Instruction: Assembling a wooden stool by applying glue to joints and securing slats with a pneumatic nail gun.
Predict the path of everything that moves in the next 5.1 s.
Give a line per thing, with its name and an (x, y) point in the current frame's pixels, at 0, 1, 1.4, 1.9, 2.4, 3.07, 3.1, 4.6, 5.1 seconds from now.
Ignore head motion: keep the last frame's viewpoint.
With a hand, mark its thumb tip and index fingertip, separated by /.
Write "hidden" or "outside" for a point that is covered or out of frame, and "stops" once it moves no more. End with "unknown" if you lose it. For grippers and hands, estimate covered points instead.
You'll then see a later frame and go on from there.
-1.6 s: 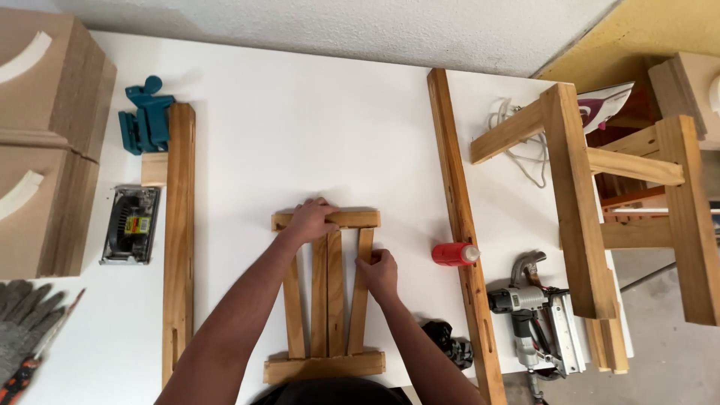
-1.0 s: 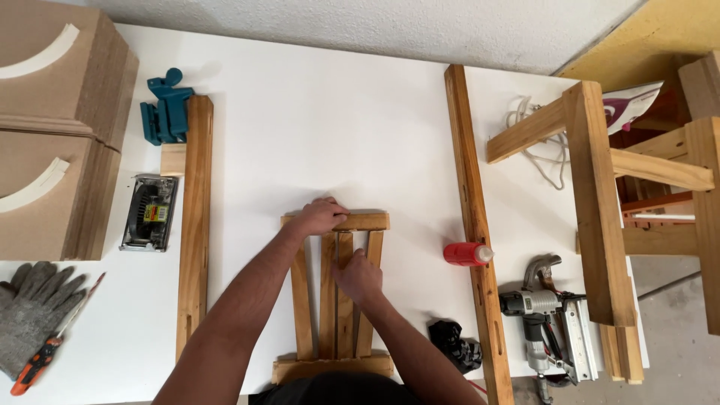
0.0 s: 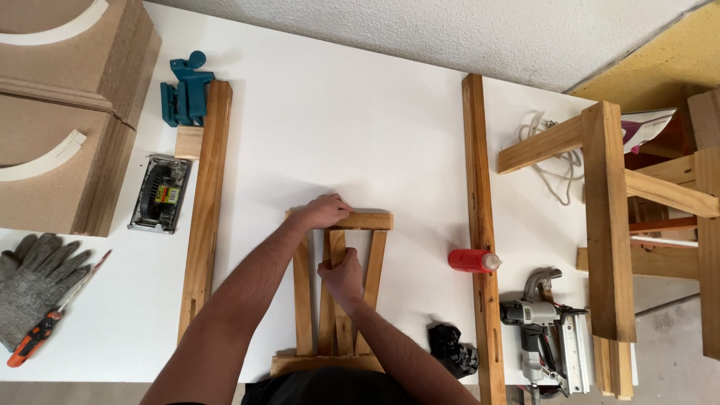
left hand: (349, 212)/(352, 211) (338, 243)/(352, 213) (337, 239)/(351, 213) (327, 224)/(342, 216) (329, 221)/(343, 215) (337, 225)/(344, 215) (337, 225)/(344, 215) (313, 233)/(320, 216) (337, 234)/(328, 216)
right hand: (319, 267)/(343, 254) (340, 261)/(360, 246) (340, 265)/(359, 249) (341, 264)/(359, 249) (310, 271)/(329, 268) (366, 260)/(382, 256) (365, 260)/(382, 256) (371, 247)/(369, 223) (371, 246)/(370, 221)

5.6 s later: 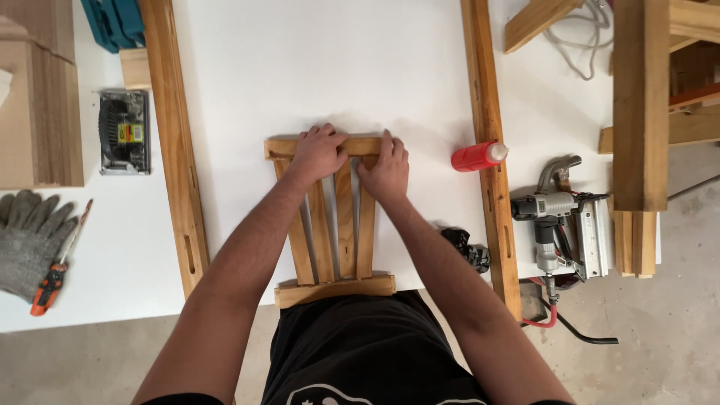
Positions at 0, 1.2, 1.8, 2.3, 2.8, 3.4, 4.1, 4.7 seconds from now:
left hand: (346, 149)/(348, 138) (340, 145)/(351, 137) (339, 147)/(351, 138) (341, 146)/(350, 139) (337, 144)/(346, 139) (274, 163)/(297, 141) (283, 167)/(299, 142) (346, 141)/(339, 138)
right hand: (360, 167)/(385, 132) (338, 229)/(355, 229) (354, 195)/(379, 193) (364, 182)/(382, 178) (363, 164)/(388, 158) (361, 164)/(390, 154) (357, 162)/(389, 157) (528, 233)/(539, 222)

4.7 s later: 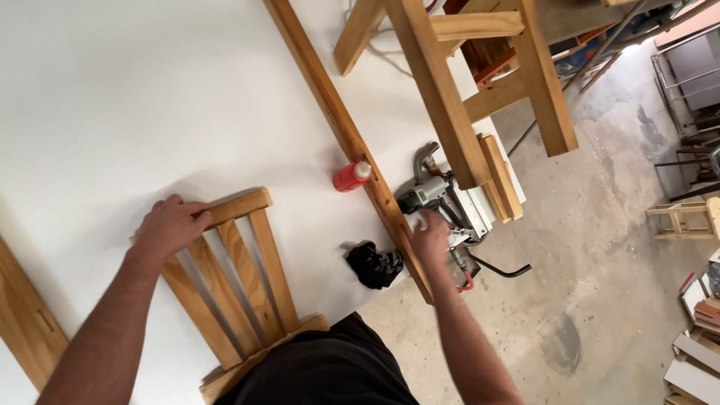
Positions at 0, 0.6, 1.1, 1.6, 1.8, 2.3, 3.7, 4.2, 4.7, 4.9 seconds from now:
slatted wooden backrest panel: (231, 289) (235, 294) (240, 288) (245, 284) (245, 284) (244, 283) (237, 292) (220, 296) (215, 302) (212, 304)
pneumatic nail gun: (441, 209) (469, 228) (377, 274) (270, 221) (263, 216) (261, 212) (145, 263) (119, 262) (125, 266) (116, 269)
left hand: (213, 212)/(208, 209) (211, 212)/(213, 214) (228, 209)/(222, 206) (226, 206)/(225, 201) (227, 207)/(226, 202) (225, 206)/(225, 203) (170, 225)/(168, 217) (147, 218)/(156, 224) (131, 217)/(146, 223) (138, 216)/(147, 228)
right hand: (418, 222)/(422, 209) (475, 251)/(486, 252) (377, 292)/(399, 317) (274, 233)/(294, 237) (266, 230)/(287, 232) (264, 223)/(284, 223) (163, 265)/(194, 270) (134, 267)/(170, 261) (138, 266)/(170, 257) (132, 275)/(169, 258)

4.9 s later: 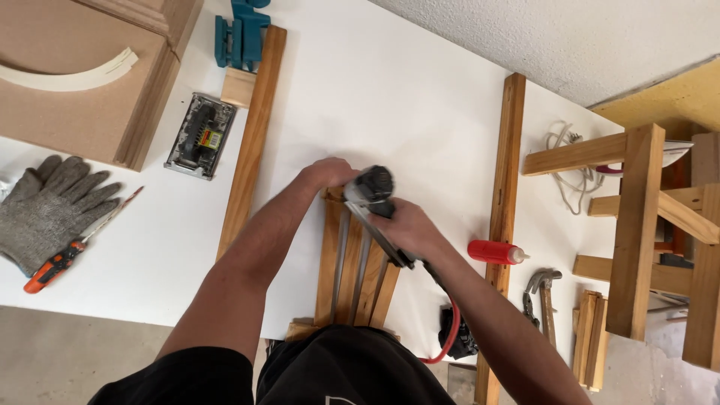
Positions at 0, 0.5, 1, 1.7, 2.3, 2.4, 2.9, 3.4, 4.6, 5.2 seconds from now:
slatted wooden backrest panel: (353, 268) (360, 264) (361, 264) (362, 261) (363, 256) stops
pneumatic nail gun: (374, 205) (475, 310) (483, 334) (532, 372) (537, 313) (532, 310) (535, 312) (538, 319) stops
left hand: (369, 176)/(349, 184) (348, 176)/(351, 184) (344, 262)/(339, 265) (337, 323)/(340, 311) (343, 336)/(353, 294) (345, 333)/(343, 289) (314, 331)/(309, 299) (347, 277)/(338, 269) (360, 262)/(344, 255) (361, 262)/(346, 256)
right hand: (367, 214)/(380, 219) (462, 319)/(475, 349) (467, 342)/(477, 373) (519, 391)/(512, 394) (512, 321)/(533, 319) (509, 320)/(531, 318) (510, 318)/(534, 318) (393, 290)/(405, 285) (368, 262)/(384, 260) (368, 263)/(384, 261)

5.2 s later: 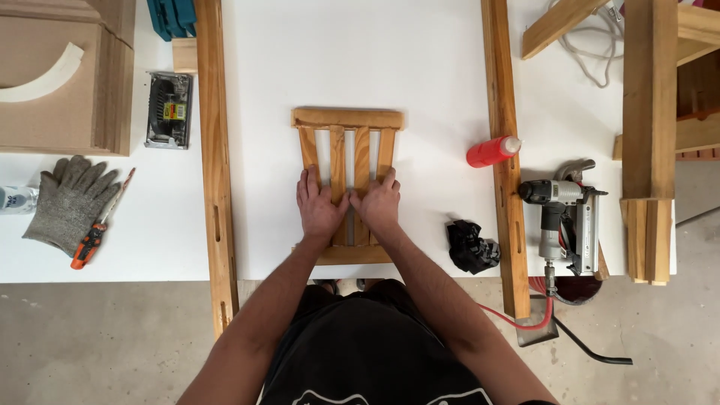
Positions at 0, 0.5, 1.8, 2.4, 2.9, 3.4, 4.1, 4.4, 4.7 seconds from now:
slatted wooden backrest panel: (349, 186) (349, 186) (348, 187) (349, 187) (351, 169) (357, 165) (358, 166) (356, 167) (362, 173)
long mortised wooden post: (215, 175) (215, 175) (215, 175) (215, 175) (215, 175) (216, 182) (228, 206) (213, 212) (209, 206)
left hand: (346, 193)/(330, 191) (345, 195)/(330, 192) (345, 195)/(329, 192) (292, 250)/(287, 223) (306, 244)/(299, 218) (234, 255)/(206, 230) (242, 276)/(210, 254) (213, 269)/(199, 246) (211, 250)/(195, 230)
right hand: (354, 193)/(373, 189) (354, 194)/(372, 192) (354, 193)/(370, 196) (408, 245)/(408, 227) (394, 248)/(410, 223) (423, 238)/(415, 227) (419, 229)/(412, 229) (396, 254)/(399, 220) (397, 253)/(402, 233)

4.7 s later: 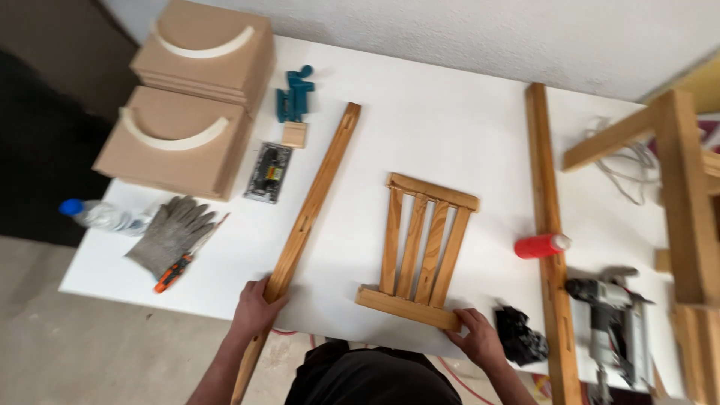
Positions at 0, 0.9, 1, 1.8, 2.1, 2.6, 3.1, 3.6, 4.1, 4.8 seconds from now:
slatted wooden backrest panel: (422, 250) (445, 259) (445, 259) (438, 261) (418, 257) (421, 255) (429, 259) (427, 269) stops
long mortised wooden post: (288, 259) (308, 255) (314, 251) (340, 232) stops
red glue bottle: (539, 245) (539, 245) (539, 245) (539, 245) (539, 245) (539, 245) (539, 245) (539, 245) (539, 245) (634, 231)
left hand: (282, 298)/(268, 279) (300, 278)/(283, 259) (306, 277)/(293, 261) (416, 303)/(414, 318) (395, 286)/(374, 301) (355, 264)/(344, 261) (362, 257)/(354, 240) (361, 266)/(354, 245) (354, 268)/(352, 249) (351, 268)/(345, 239)
right hand: (447, 331)/(453, 312) (501, 305)/(510, 297) (528, 282)/(544, 280) (467, 209)/(472, 196) (456, 215)/(462, 204) (502, 257)/(502, 253) (509, 287)/(513, 279) (506, 305)/(518, 293) (530, 278)/(554, 264) (620, 250)/(649, 228)

